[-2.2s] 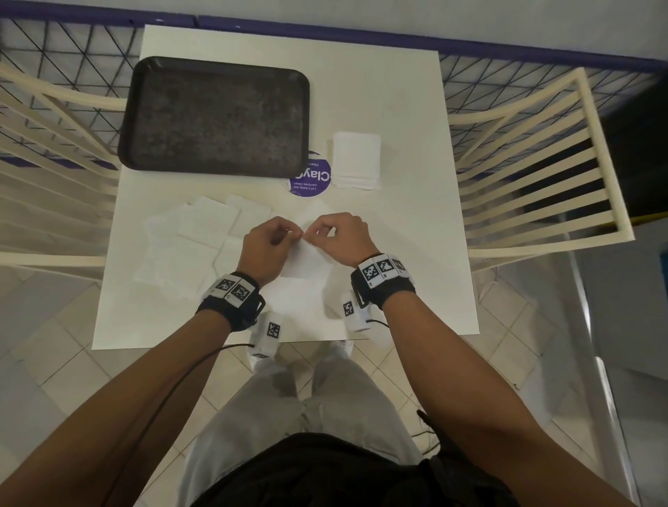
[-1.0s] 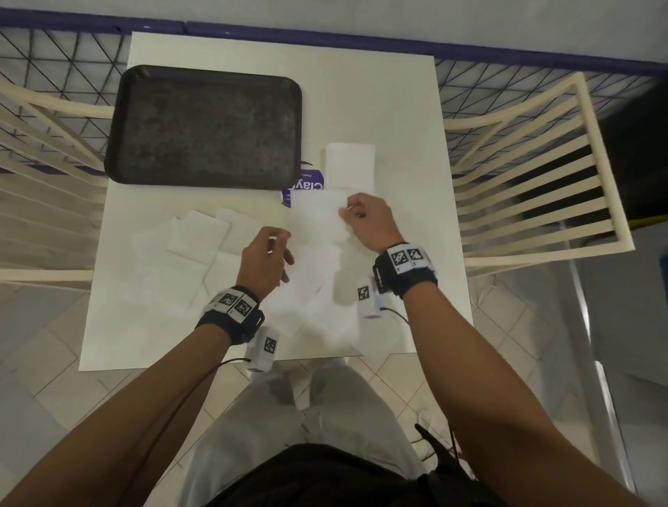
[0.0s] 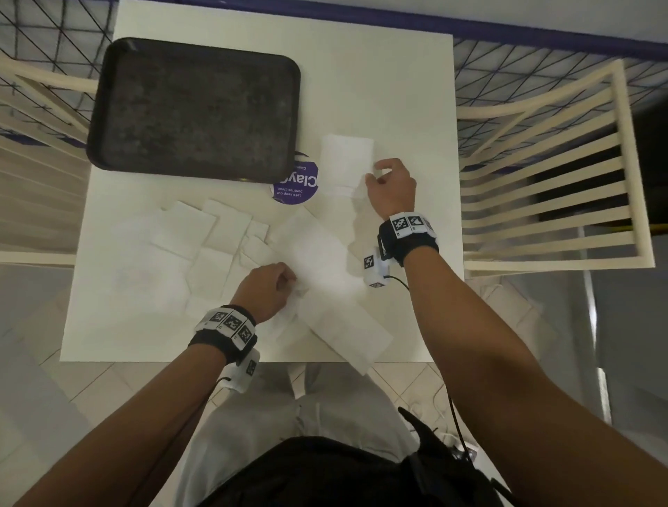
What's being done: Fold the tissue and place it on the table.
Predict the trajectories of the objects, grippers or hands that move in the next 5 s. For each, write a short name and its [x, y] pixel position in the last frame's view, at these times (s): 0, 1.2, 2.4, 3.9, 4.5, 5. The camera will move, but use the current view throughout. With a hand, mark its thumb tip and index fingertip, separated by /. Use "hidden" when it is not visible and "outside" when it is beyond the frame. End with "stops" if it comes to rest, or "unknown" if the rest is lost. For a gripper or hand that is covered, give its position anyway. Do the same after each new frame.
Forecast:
white paper tissue: [344, 328] [314, 276] [289, 253] [277, 272] [278, 264] [329, 186]
left hand: [290, 284]/[293, 283] [307, 258]/[293, 249] [267, 254]/[272, 247] [255, 242]/[259, 244] [250, 235]/[254, 234] [274, 251]/[280, 255]
right hand: [371, 175]/[375, 167] [327, 260]/[336, 262] [322, 254]/[317, 247] [297, 248]/[295, 249] [300, 251]/[303, 248] [357, 183]/[357, 178]

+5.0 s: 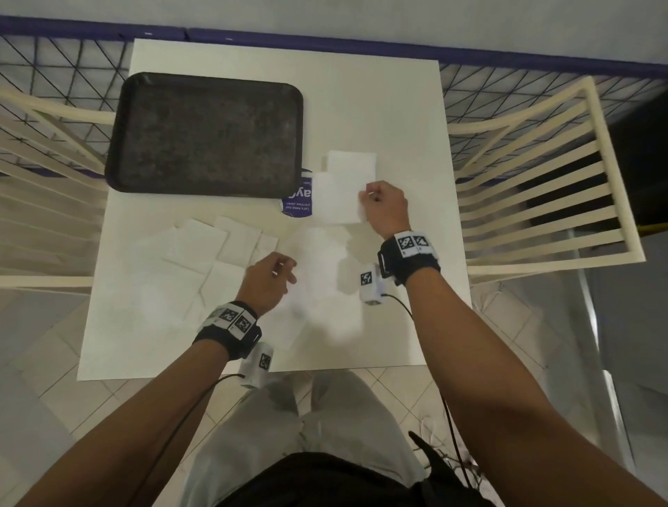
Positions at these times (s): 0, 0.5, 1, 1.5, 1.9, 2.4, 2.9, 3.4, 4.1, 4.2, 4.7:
white paper tissue: [338, 198] [353, 172] stops
white paper tissue: [318, 261] [318, 261] [318, 261] [319, 261] [305, 226] [293, 260] [297, 246] [298, 265] [288, 269] [287, 268] [288, 263]
left hand: [287, 261]/[293, 266] [300, 275]/[299, 273] [304, 260]/[300, 250] [302, 252]/[296, 252] [282, 229]/[275, 233] [273, 243]/[273, 240] [272, 252]/[277, 246] [271, 245]/[274, 240] [267, 244]/[270, 242] [258, 241]/[261, 240] [256, 239]/[258, 237]
right hand: [364, 194]/[363, 190] [380, 166]/[379, 165] [381, 186]/[383, 178] [357, 222]/[354, 222] [316, 240]/[321, 249] [315, 247]/[318, 248] [325, 250]/[319, 246] [320, 249]/[319, 236] [289, 245]/[290, 245] [301, 243]/[301, 243] [304, 235]/[307, 233]

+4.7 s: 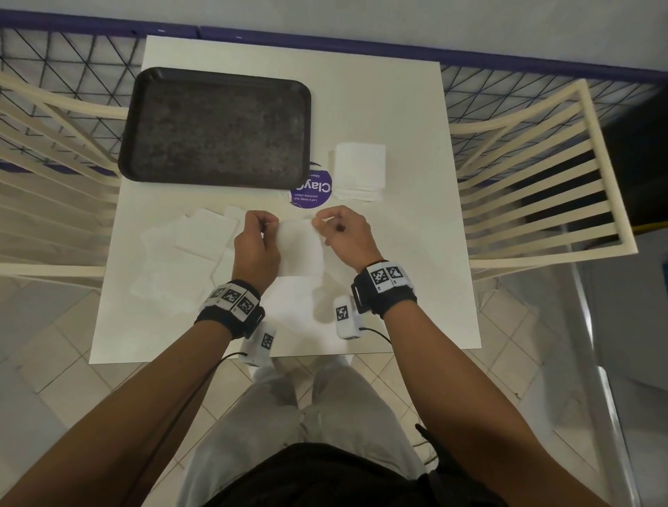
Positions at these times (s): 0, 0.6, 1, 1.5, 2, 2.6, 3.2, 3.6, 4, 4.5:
white paper tissue: [300, 248] [338, 184] [360, 163] stops
white paper tissue: hidden [331, 250] [331, 250] [331, 250] [321, 256] [316, 250] [301, 248] [304, 261] [303, 265] [294, 268]
left hand: [270, 224]/[271, 222] [288, 232]/[292, 232] [295, 251]/[302, 250] [297, 245]/[304, 245] [302, 258]/[309, 257] [307, 244]/[300, 253] [279, 247]/[285, 244] [272, 258]/[287, 249] [280, 242]/[284, 239] [285, 242]/[289, 246]
right hand: [316, 220]/[319, 219] [363, 181]/[363, 179] [381, 160]/[381, 159] [385, 173]/[382, 163] [334, 253]/[346, 232] [322, 243]/[332, 248] [324, 246]/[328, 242] [335, 249]/[324, 246] [326, 246]/[323, 238] [296, 242]/[302, 241]

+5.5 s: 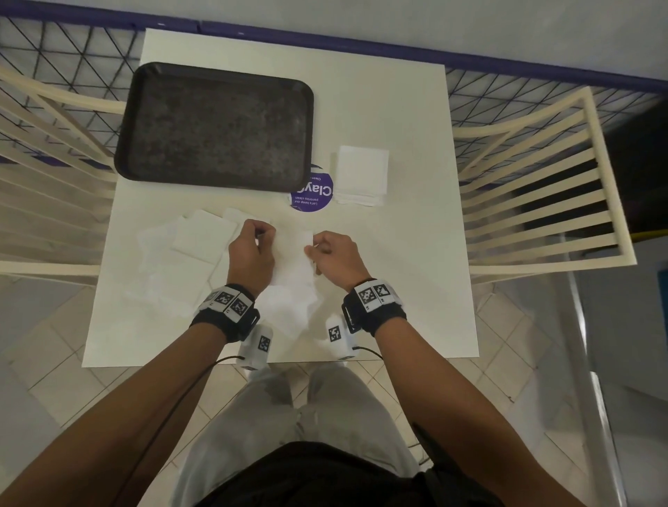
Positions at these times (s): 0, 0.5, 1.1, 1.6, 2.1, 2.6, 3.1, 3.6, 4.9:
white paper tissue: [292, 258] [349, 177] [362, 168] stops
white paper tissue: hidden [291, 298] [291, 298] [289, 289] [287, 294] [303, 267] [294, 252] [290, 253] [281, 258]
left hand: [267, 232]/[270, 231] [276, 255]/[281, 257] [279, 270]/[276, 264] [276, 279]/[276, 269] [276, 273]/[274, 271] [273, 254]/[277, 282] [272, 248]/[271, 255] [266, 243]/[259, 226] [253, 240]/[258, 241]
right hand: [309, 247]/[312, 248] [372, 172]/[374, 173] [382, 165]/[388, 157] [337, 230]/[327, 224] [283, 279]/[288, 276] [311, 247]/[312, 237] [306, 236]/[317, 248] [304, 242]/[307, 222] [295, 235]/[296, 240]

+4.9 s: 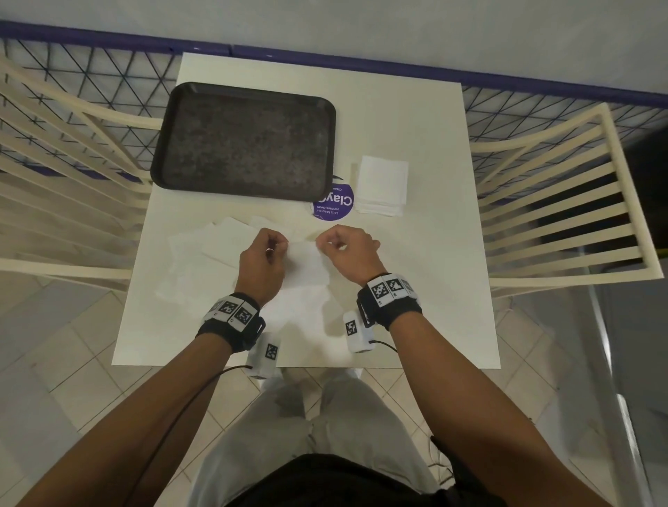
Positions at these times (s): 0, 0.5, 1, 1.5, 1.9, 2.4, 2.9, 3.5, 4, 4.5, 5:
white paper tissue: [305, 263] [305, 264] [300, 257] [309, 246] [374, 175] [380, 179] stops
white paper tissue: hidden hidden hidden hidden [301, 301] [301, 301] [301, 301] [301, 301] [273, 293] [278, 266] [294, 258]
left hand: [279, 245]/[283, 245] [275, 239]/[280, 239] [271, 234]/[274, 233] [281, 230]/[280, 229] [291, 269]/[294, 270] [287, 273]/[292, 274] [277, 275]/[284, 272] [255, 305]/[253, 287] [264, 309]/[266, 290] [251, 289]/[257, 283] [269, 251]/[256, 231]
right hand: [319, 241]/[320, 246] [324, 237]/[324, 239] [317, 251]/[321, 251] [331, 246]/[332, 246] [394, 178]/[395, 180] [396, 183]/[403, 180] [364, 215]/[362, 208] [288, 294]/[293, 279] [274, 271]/[283, 270] [291, 258]/[295, 259] [309, 248]/[313, 251]

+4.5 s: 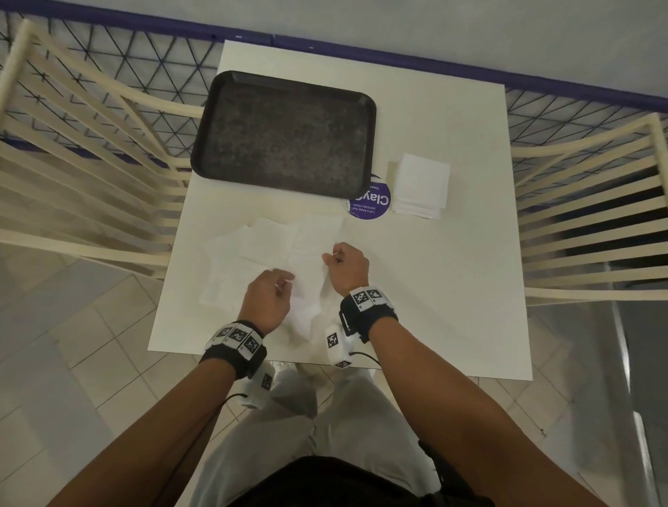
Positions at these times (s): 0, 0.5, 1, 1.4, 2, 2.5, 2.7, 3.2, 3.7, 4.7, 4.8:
white paper tissue: [311, 261] [329, 255] [326, 266] [320, 268] [312, 268] [318, 268] [318, 263] [323, 243] [410, 175] [421, 180] [421, 180]
left hand: [287, 284]/[294, 278] [309, 247]/[296, 226] [310, 249]/[310, 243] [305, 250]/[307, 248] [304, 248]/[306, 248] [296, 245]/[298, 247] [291, 241]/[297, 242] [293, 229]/[296, 227] [295, 263]/[303, 263] [258, 269]/[260, 260] [252, 272]/[253, 262]
right hand: [328, 255]/[331, 256] [349, 246]/[353, 250] [339, 249]/[340, 239] [335, 247]/[337, 243] [320, 244]/[321, 248] [342, 242]/[341, 243] [334, 240]/[338, 239] [353, 238]/[349, 237] [442, 176]/[436, 175] [366, 223]/[363, 218] [344, 237]/[338, 233]

